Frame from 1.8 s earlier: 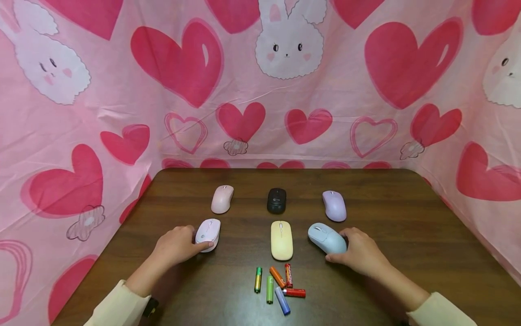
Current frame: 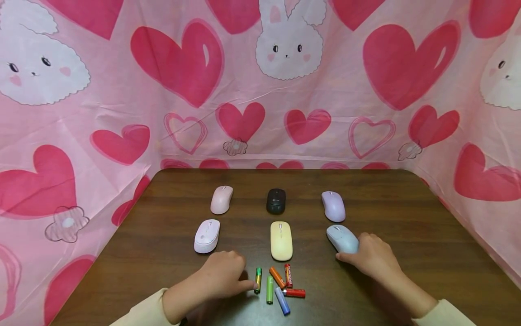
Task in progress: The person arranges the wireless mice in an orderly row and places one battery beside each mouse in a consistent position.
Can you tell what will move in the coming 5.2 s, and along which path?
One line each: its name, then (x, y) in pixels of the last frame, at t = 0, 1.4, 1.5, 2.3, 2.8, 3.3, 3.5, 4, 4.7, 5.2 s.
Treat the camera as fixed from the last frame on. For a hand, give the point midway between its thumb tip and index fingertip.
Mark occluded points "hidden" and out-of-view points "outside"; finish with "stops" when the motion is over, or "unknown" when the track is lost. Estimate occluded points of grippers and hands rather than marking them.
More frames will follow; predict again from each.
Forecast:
left hand: (247, 289) (255, 299) (255, 300) (255, 298) (254, 297) (254, 296) (254, 296) (253, 294) (247, 287) (246, 285)
right hand: (351, 256) (349, 263) (349, 263) (347, 264) (350, 261) (348, 253) (340, 252) (329, 254) (319, 268) (308, 287)

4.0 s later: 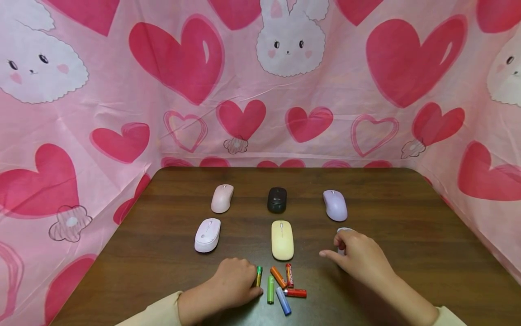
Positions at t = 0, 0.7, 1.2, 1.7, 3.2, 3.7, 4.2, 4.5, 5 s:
green and gold battery: (259, 277) (255, 272) (255, 272) (254, 272) (240, 247) (224, 229) (211, 213) (210, 208) (208, 209)
left hand: (254, 294) (247, 287) (246, 285) (243, 284) (227, 258) (214, 238) (202, 221) (201, 215) (199, 213)
right hand: (331, 254) (320, 268) (309, 288) (307, 295) (307, 300) (305, 301) unknown

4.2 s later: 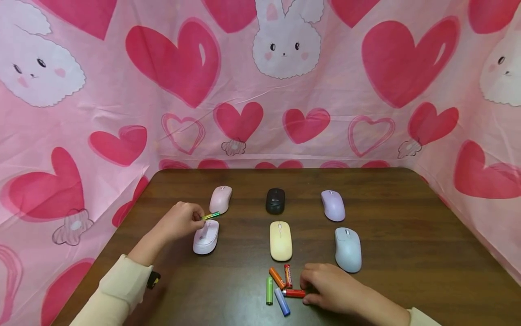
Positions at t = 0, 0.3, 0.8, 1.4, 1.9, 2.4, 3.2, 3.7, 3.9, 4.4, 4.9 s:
red battery with silver tip: (294, 293) (294, 293) (294, 293) (294, 293) (294, 293) (296, 292) (297, 286) (298, 282) (298, 280) (299, 271) (300, 261)

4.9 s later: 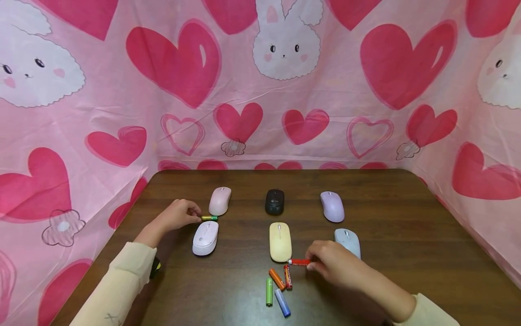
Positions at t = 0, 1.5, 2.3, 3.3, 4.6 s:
red battery with silver tip: (300, 262) (296, 231) (290, 218) (284, 212) (280, 213)
left hand: (198, 220) (200, 221) (222, 239) (251, 282) (265, 309)
right hand: (309, 270) (304, 238) (297, 225) (291, 217) (286, 217)

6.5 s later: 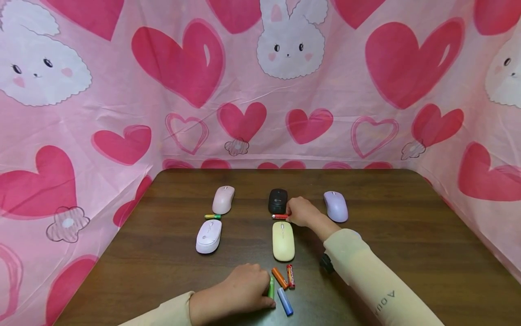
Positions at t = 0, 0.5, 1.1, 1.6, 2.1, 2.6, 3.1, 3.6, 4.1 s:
lime green battery: (272, 287) (272, 287) (271, 286) (272, 286) (271, 289) (269, 288) (267, 285) (260, 284) (250, 279)
left hand: (267, 308) (265, 305) (263, 303) (261, 302) (257, 300) (257, 301) (255, 296) (247, 293) (236, 288)
right hand: (288, 221) (288, 222) (293, 217) (295, 217) (292, 229) (291, 249) (292, 268) (290, 273) (290, 275)

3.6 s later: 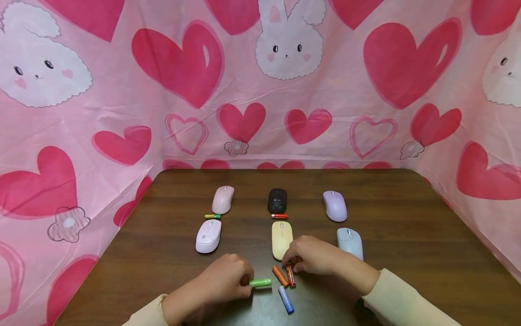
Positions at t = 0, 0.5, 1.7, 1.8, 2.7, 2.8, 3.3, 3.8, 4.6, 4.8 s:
lime green battery: (260, 283) (249, 278) (227, 269) (225, 268) (208, 263) (207, 263) (202, 261) stops
red battery with yellow lettering: (291, 276) (291, 276) (294, 273) (295, 272) (299, 268) (300, 267) (301, 266) (310, 254) (336, 226) (340, 222)
left hand: (247, 292) (236, 287) (215, 278) (213, 277) (198, 270) (196, 270) (192, 268) stops
right hand: (289, 272) (289, 274) (300, 274) (301, 274) (307, 271) (307, 271) (308, 269) (318, 258) (344, 230) (349, 226)

